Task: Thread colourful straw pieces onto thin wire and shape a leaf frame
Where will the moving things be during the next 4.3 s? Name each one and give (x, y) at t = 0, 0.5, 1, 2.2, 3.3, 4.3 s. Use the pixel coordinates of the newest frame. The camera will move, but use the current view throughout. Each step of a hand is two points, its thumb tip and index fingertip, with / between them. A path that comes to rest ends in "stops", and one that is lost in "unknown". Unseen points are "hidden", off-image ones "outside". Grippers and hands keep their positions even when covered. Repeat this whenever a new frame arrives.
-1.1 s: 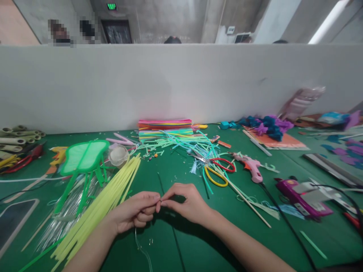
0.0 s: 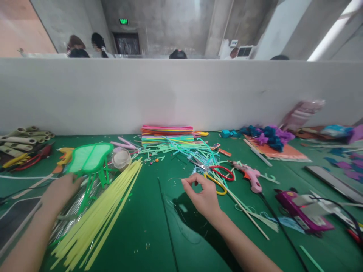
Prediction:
green leaf-shaped fan: (89, 159) (114, 152) hidden (171, 206) stops
thin silver wire: (170, 204) (179, 206) (165, 201) (145, 202) (144, 206) (147, 202)
left hand: (84, 177)/(75, 185) (98, 185)/(91, 190) unknown
right hand: (184, 180)/(187, 188) (193, 177)/(197, 184) (188, 177)/(192, 185) (179, 180)/(179, 184) (177, 181)/(179, 185) (176, 178)/(174, 177)

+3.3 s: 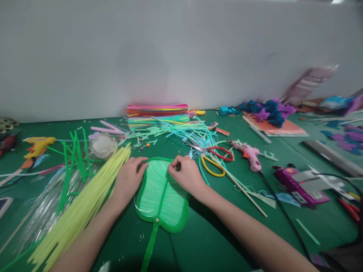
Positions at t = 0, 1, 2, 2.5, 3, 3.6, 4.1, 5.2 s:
thin silver wire: (135, 196) (138, 192) (140, 191) (139, 190) (140, 191) (140, 191) (140, 191) (136, 193)
left hand: (147, 163)/(148, 159) (157, 158)/(162, 159) (158, 156)/(157, 158) (157, 155)/(156, 158) (157, 156)/(156, 158) (156, 155)/(156, 158) (156, 155)/(156, 158) (147, 163)/(148, 164)
right hand: (171, 166)/(173, 171) (170, 163)/(167, 163) (170, 160)/(169, 160) (167, 159)/(165, 160) (167, 161)/(166, 161) (171, 161)/(170, 160) (164, 160)/(162, 157) (161, 157)/(161, 158)

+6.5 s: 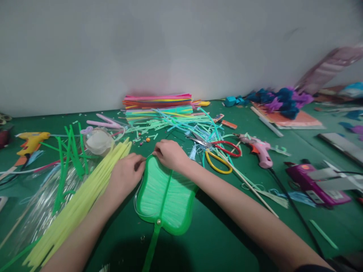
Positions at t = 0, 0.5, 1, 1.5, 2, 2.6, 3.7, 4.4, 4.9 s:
thin silver wire: (136, 193) (138, 193) (136, 193) (135, 199) (133, 202) (133, 205) (133, 205) (131, 208) (133, 210)
left hand: (145, 162)/(147, 164) (146, 164)/(145, 166) (144, 164)/(144, 168) (148, 167)/(146, 168) (148, 168)/(144, 171) (146, 170)/(144, 174) (147, 174)/(145, 176) (146, 174)/(146, 176) (147, 178)/(144, 178)
right hand: (154, 153)/(156, 154) (151, 155)/(155, 154) (150, 156)/(154, 154) (148, 157)/(153, 156) (146, 159)/(150, 157) (146, 160)/(150, 157) (146, 161)/(148, 158) (146, 161)/(149, 158) (146, 164)/(149, 159)

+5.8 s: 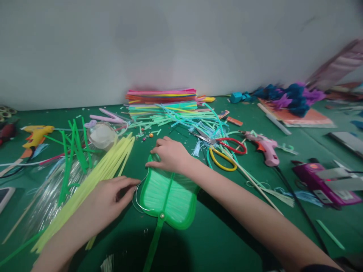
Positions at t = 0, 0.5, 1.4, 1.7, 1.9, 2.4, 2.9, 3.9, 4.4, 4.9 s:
thin silver wire: (136, 193) (136, 192) (135, 191) (140, 191) (142, 190) (123, 169) (184, 144) (176, 155) (177, 155) (146, 164)
left hand: (137, 186)/(143, 183) (126, 204)/(139, 201) (134, 212)/(134, 209) (143, 208)/(142, 211) (143, 208)/(143, 210) (120, 208)/(125, 201) (163, 181)/(164, 173) (171, 182)/(172, 176) (175, 184)/(173, 181) (151, 162)/(148, 161)
right hand: (146, 167)/(153, 154) (147, 166)/(154, 155) (146, 167)/(153, 155) (147, 173)/(153, 155) (148, 178)/(154, 156) (148, 164)/(143, 157) (183, 150)/(177, 155) (179, 155)/(175, 160) (178, 154)/(173, 159) (158, 190)/(153, 167)

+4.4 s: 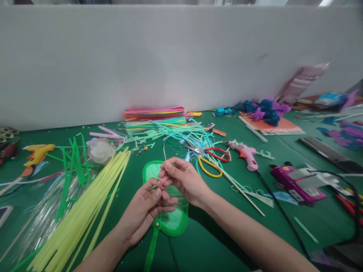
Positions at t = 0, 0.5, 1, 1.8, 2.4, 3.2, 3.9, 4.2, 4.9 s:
thin silver wire: (165, 165) (140, 174) (144, 175) (165, 176) (164, 170) (155, 189) (154, 186) (154, 185) (156, 182)
left hand: (164, 190)/(163, 187) (145, 172)/(142, 172) (150, 177)/(148, 176) (164, 197)/(166, 201) (147, 189)/(159, 186) (146, 194)/(155, 187) (143, 188)/(153, 183) stops
right hand: (165, 164)/(161, 168) (150, 195)/(146, 176) (146, 198)/(144, 198) (160, 170)/(157, 167) (157, 182)/(153, 185) (168, 172)/(165, 178) (162, 178)/(161, 182) (163, 176)/(161, 182) (168, 166)/(166, 174)

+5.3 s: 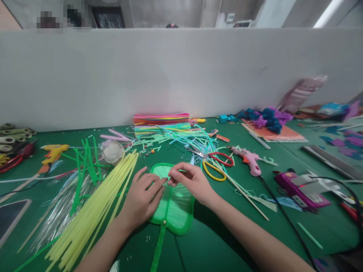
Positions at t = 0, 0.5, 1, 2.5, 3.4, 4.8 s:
thin silver wire: (167, 181) (166, 182) (167, 180) (170, 177) (167, 180) (148, 205)
left hand: (160, 187)/(168, 181) (164, 186)/(167, 187) (163, 185)/(164, 186) (162, 186)/(166, 186) (161, 186)/(165, 185) (157, 170)/(153, 172)
right hand: (171, 172)/(171, 175) (166, 176)/(168, 183) (170, 169)/(169, 177) (177, 165)/(178, 171) (172, 171)/(172, 180) (169, 165)/(170, 166)

